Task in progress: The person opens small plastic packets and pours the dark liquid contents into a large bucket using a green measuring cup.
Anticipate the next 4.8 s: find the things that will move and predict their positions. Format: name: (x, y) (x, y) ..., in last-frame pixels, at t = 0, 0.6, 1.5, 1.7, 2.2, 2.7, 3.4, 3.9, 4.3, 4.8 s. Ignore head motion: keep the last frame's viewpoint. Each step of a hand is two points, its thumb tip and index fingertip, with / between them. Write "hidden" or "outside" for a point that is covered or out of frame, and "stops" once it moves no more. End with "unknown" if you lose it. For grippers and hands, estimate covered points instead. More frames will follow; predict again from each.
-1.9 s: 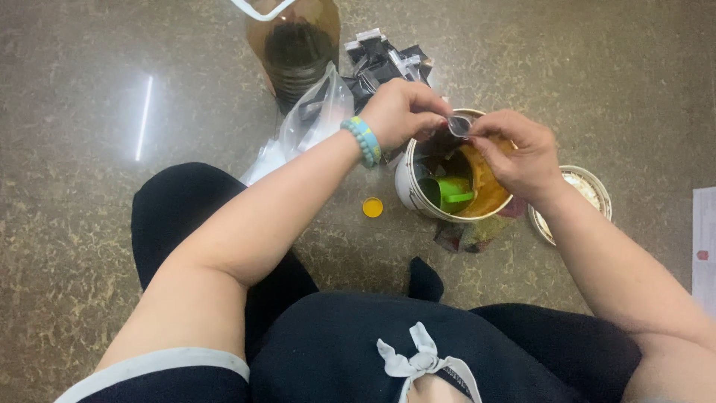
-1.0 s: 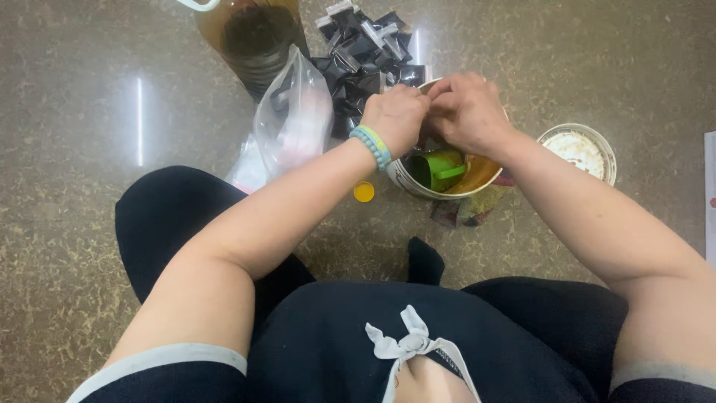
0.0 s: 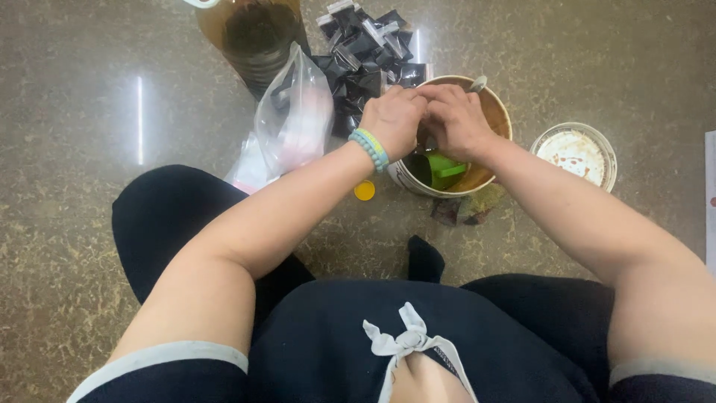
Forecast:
maroon and olive cloth: (469, 206) (469, 206) (469, 206) (469, 206) (469, 206) (476, 231) (367, 84) (362, 41) (361, 91) (396, 246)
small clear zip pouch: (426, 125) (425, 113) (416, 98) (400, 59) hidden hidden hidden hidden hidden hidden
left hand: (412, 123)/(418, 116) (413, 119)/(415, 117) (402, 86)/(403, 87) (384, 56)/(384, 29) (381, 80)/(385, 30) (408, 135)/(411, 123) (381, 108)/(398, 102) (359, 49)/(379, 47) (395, 120)/(398, 117) (329, 102)/(331, 102)
right hand: (428, 125)/(422, 116) (430, 122)/(425, 117) (456, 136)/(454, 128) (481, 135)/(464, 117) (504, 176)/(496, 170) (485, 228)/(488, 225) (381, 50)/(367, 43) (375, 105)/(358, 94) (395, 79)/(388, 99) (393, 225)/(382, 218)

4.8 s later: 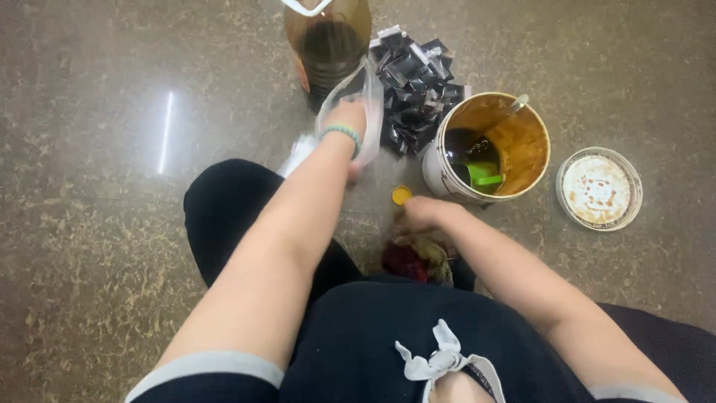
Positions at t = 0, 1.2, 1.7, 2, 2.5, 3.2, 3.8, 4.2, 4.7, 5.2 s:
green measuring cup: (481, 177) (481, 177) (481, 177) (481, 177) (481, 177) (481, 177) (451, 183) (447, 183) (435, 171) (488, 100)
small clear zip pouch: hidden (413, 83) (418, 90) (425, 102) (436, 103) (443, 110) (436, 124) (433, 128) (432, 136) (435, 128)
left hand: (354, 112)/(356, 112) (387, 86)/(382, 91) (422, 77)/(417, 88) (417, 85)/(414, 90) (431, 101)/(430, 103) (435, 119)/(443, 110) (428, 127)/(428, 128) (429, 127)/(430, 130) (426, 137)/(434, 136) (432, 129)/(432, 120)
right hand: (410, 236)/(398, 228) (442, 107)/(425, 82) (427, 102)/(427, 86) (423, 109)/(427, 83) (441, 103)/(440, 96) (446, 109)/(450, 99) (458, 194)/(460, 188) (456, 192)/(456, 190) (438, 173)/(436, 174) (515, 111)/(524, 109)

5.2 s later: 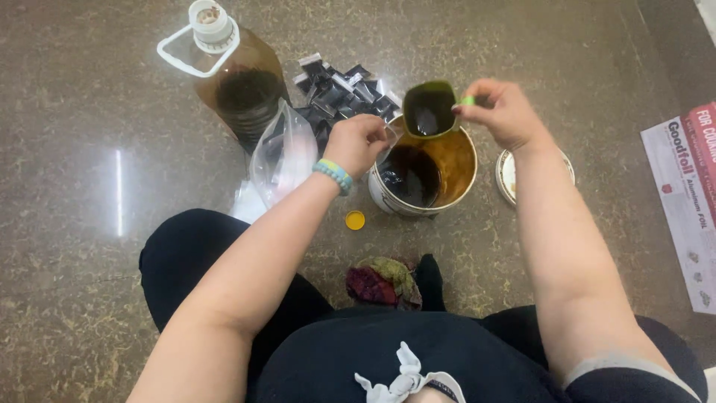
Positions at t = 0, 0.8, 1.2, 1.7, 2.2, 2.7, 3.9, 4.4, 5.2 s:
green measuring cup: (430, 109) (442, 69) (451, 75) (420, 181) (418, 197) stops
small clear zip pouch: (387, 141) (393, 144) (397, 136) (387, 128) (372, 131) (370, 119) (358, 119) hidden hidden
left hand: (384, 143)/(382, 135) (391, 133)/(392, 129) (390, 133)/(390, 129) (382, 133)/(378, 128) (368, 130)/(372, 124) (359, 109)/(361, 103) (349, 105)/(347, 111) (300, 159)/(301, 159) (334, 101)/(339, 107)
right hand: (457, 115)/(464, 111) (462, 89)/(482, 77) (491, 73)/(500, 75) (415, 180)/(419, 176) (378, 138)/(366, 121) (384, 122)/(383, 115) (370, 120)/(366, 91) (385, 71)/(389, 52) (348, 130)/(338, 96)

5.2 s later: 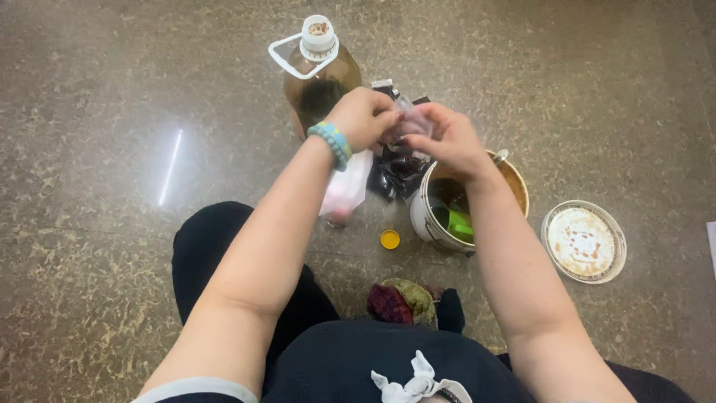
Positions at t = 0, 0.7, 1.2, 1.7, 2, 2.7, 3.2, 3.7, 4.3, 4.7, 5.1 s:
green measuring cup: (456, 224) (456, 224) (456, 224) (456, 224) (456, 224) (456, 224) (459, 220) (443, 205) (493, 141) (501, 119) (503, 115)
small clear zip pouch: (407, 123) (423, 120) (418, 126) (423, 134) (425, 134) (416, 137) (423, 148) (424, 156) (440, 165) (448, 167) (450, 175)
left hand: (399, 119)/(401, 125) (420, 115)/(422, 121) (420, 125)/(418, 132) (419, 130)/(418, 137) (417, 136)/(409, 138) (410, 141)/(409, 137) (415, 149)/(415, 145) (415, 153)/(417, 152) (434, 166)/(433, 158) (450, 166)/(450, 159) (451, 163)/(454, 155)
right hand: (406, 147)/(404, 115) (416, 125)/(427, 106) (417, 138)/(422, 125) (437, 115)/(437, 112) (432, 132)/(435, 124) (461, 192)/(468, 186) (446, 212)/(447, 211) (445, 205)/(442, 207) (520, 151)/(532, 146) (528, 136)/(549, 131) (529, 133)/(553, 123)

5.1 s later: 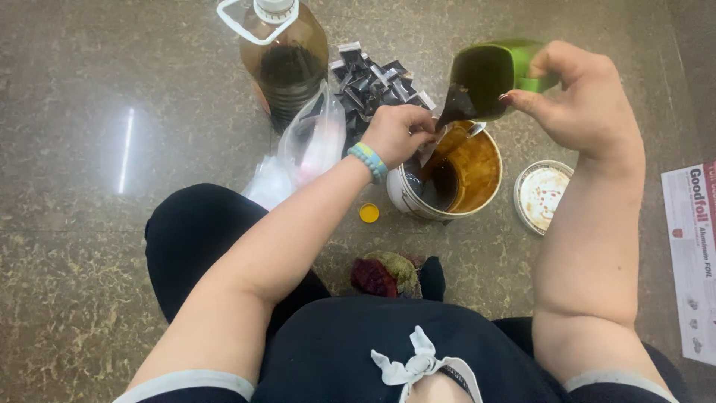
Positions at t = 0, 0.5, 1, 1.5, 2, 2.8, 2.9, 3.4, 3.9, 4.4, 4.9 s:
green measuring cup: (492, 79) (491, 77) (455, 168) (435, 196) stops
small clear zip pouch: (428, 149) (428, 146) (414, 123) (415, 126) (410, 119) (420, 101) (420, 100) (419, 104) (421, 106) (416, 108) (405, 99)
left hand: (429, 136)/(431, 128) (427, 135)/(428, 129) (406, 121)/(404, 117) (409, 131)/(407, 127) (402, 111)/(404, 107) (408, 88)/(412, 80) (409, 88)/(412, 79) (411, 87)/(412, 85) (413, 97)/(419, 92) (417, 96)/(416, 92) (382, 73)/(385, 75)
right hand: (509, 100)/(532, 88) (518, 96)/(539, 94) (473, 161)/(485, 162) (433, 165)/(432, 162) (415, 128)/(408, 108) (443, 95)/(444, 75) (445, 92)/(447, 62) (437, 98)/(437, 73) (432, 102)/(435, 74) (424, 105)/(429, 75) (432, 93)/(437, 74)

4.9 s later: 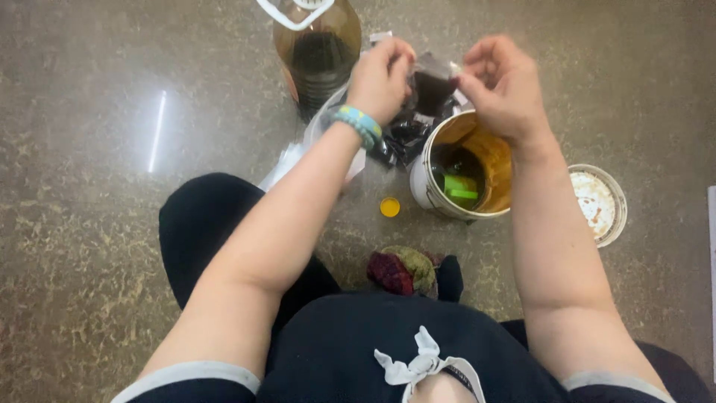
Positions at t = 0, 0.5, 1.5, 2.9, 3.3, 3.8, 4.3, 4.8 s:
maroon and olive cloth: (402, 272) (402, 272) (395, 259) stops
small clear zip pouch: hidden hidden (369, 76) (415, 77) (421, 94) (414, 105) (443, 96) (415, 94)
left hand: (410, 57)/(413, 59) (348, 108)/(342, 107) (360, 74)/(358, 71) (410, 69)/(406, 66) (417, 91)/(414, 94) (411, 108)/(391, 106) (436, 120)/(431, 114) (410, 97)/(413, 88)
right hand: (462, 79)/(468, 59) (444, 80)/(444, 73) (378, 249)/(377, 247) (413, 91)/(415, 70) (424, 99)/(425, 92) (423, 100)/(422, 93) (450, 94)/(447, 85) (478, 130)/(477, 119)

